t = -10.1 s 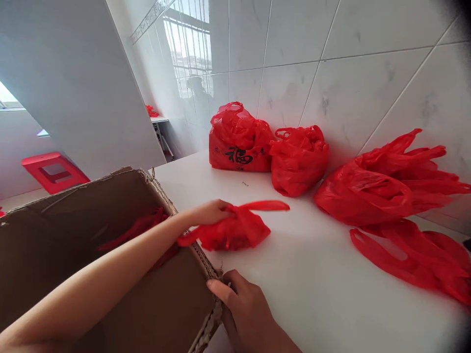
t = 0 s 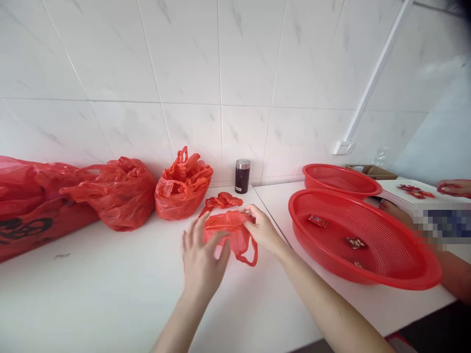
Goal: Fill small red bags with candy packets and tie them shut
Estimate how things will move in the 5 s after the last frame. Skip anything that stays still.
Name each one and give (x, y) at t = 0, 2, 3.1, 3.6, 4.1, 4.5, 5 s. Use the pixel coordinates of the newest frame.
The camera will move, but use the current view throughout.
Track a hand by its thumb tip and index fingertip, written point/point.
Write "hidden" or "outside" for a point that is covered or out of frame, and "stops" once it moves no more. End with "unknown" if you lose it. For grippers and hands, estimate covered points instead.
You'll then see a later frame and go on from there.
small red plastic bag: (230, 233) hidden hidden (265, 295) (255, 292) (257, 304) (229, 281)
handful of red candy packets: (317, 221) (317, 221) (297, 214) (274, 261) (265, 276) (264, 280) (262, 268)
dark red and white candy packet: (355, 243) (355, 243) (355, 243) (325, 244) (309, 244) (274, 251) (264, 280)
right hand: (243, 221)/(240, 217) (330, 260)/(308, 226) (292, 224)/(287, 218) (266, 270)/(252, 245) (310, 247)/(310, 244) (269, 263)/(264, 256) (275, 288)/(286, 284)

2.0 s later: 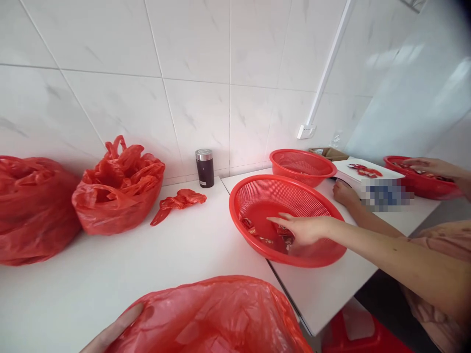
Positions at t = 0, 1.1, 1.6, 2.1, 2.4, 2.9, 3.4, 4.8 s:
small red plastic bag: hidden hidden (209, 327) (199, 322) (198, 340) (158, 323) (97, 332) (142, 339)
handful of red candy packets: (258, 233) (256, 209) (208, 292) (204, 305) (203, 312) (202, 293) hidden (143, 342)
dark red and white candy packet: (287, 240) (287, 240) (275, 240) (270, 239) (207, 282) (188, 333) hidden hidden
right hand: (291, 251)/(272, 217) (254, 219)/(249, 212) (209, 295)/(195, 262) (272, 240)/(272, 237) (212, 286)/(208, 275) (225, 309)/(237, 302) (223, 250)/(239, 239) unknown

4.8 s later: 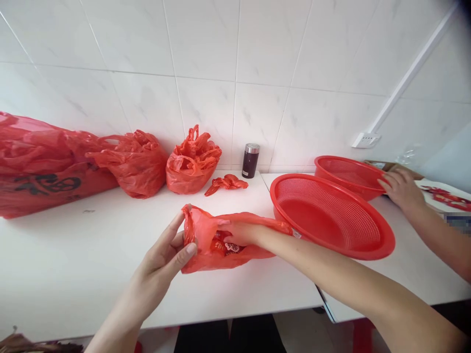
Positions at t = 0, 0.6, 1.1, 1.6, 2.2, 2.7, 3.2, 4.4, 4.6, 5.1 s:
small red plastic bag: (224, 241) (224, 226) (219, 218) (224, 226) (241, 244) (231, 209) (256, 233) (235, 221) (237, 217) (240, 215)
handful of red candy packets: (224, 244) (231, 236) hidden hidden hidden hidden hidden hidden hidden hidden
left hand: (194, 239)/(184, 206) (186, 240)/(179, 213) (139, 152)/(153, 155) unknown

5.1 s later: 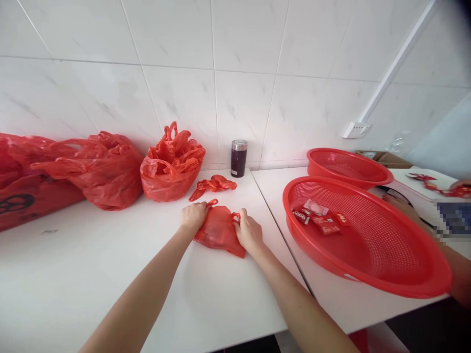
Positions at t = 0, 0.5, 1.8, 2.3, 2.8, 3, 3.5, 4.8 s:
small red plastic bag: (220, 230) (217, 235) outside outside outside stops
small crumpled red plastic bag: (213, 185) (213, 185) (213, 185) (213, 185) (209, 187) (208, 190) (214, 211) (194, 238)
left hand: (210, 209)/(203, 210) (203, 210)/(199, 212) (61, 233)/(61, 232) outside (80, 260)/(79, 263) (151, 240)/(154, 239) (187, 206)/(185, 213) (151, 243)/(142, 237)
right hand: (237, 223)/(238, 219) (231, 228)/(236, 228) (233, 222)/(239, 219) (233, 224)/(237, 221) (224, 198)/(219, 192) (222, 201)/(219, 199) (246, 198)/(246, 194) (244, 230)/(233, 224)

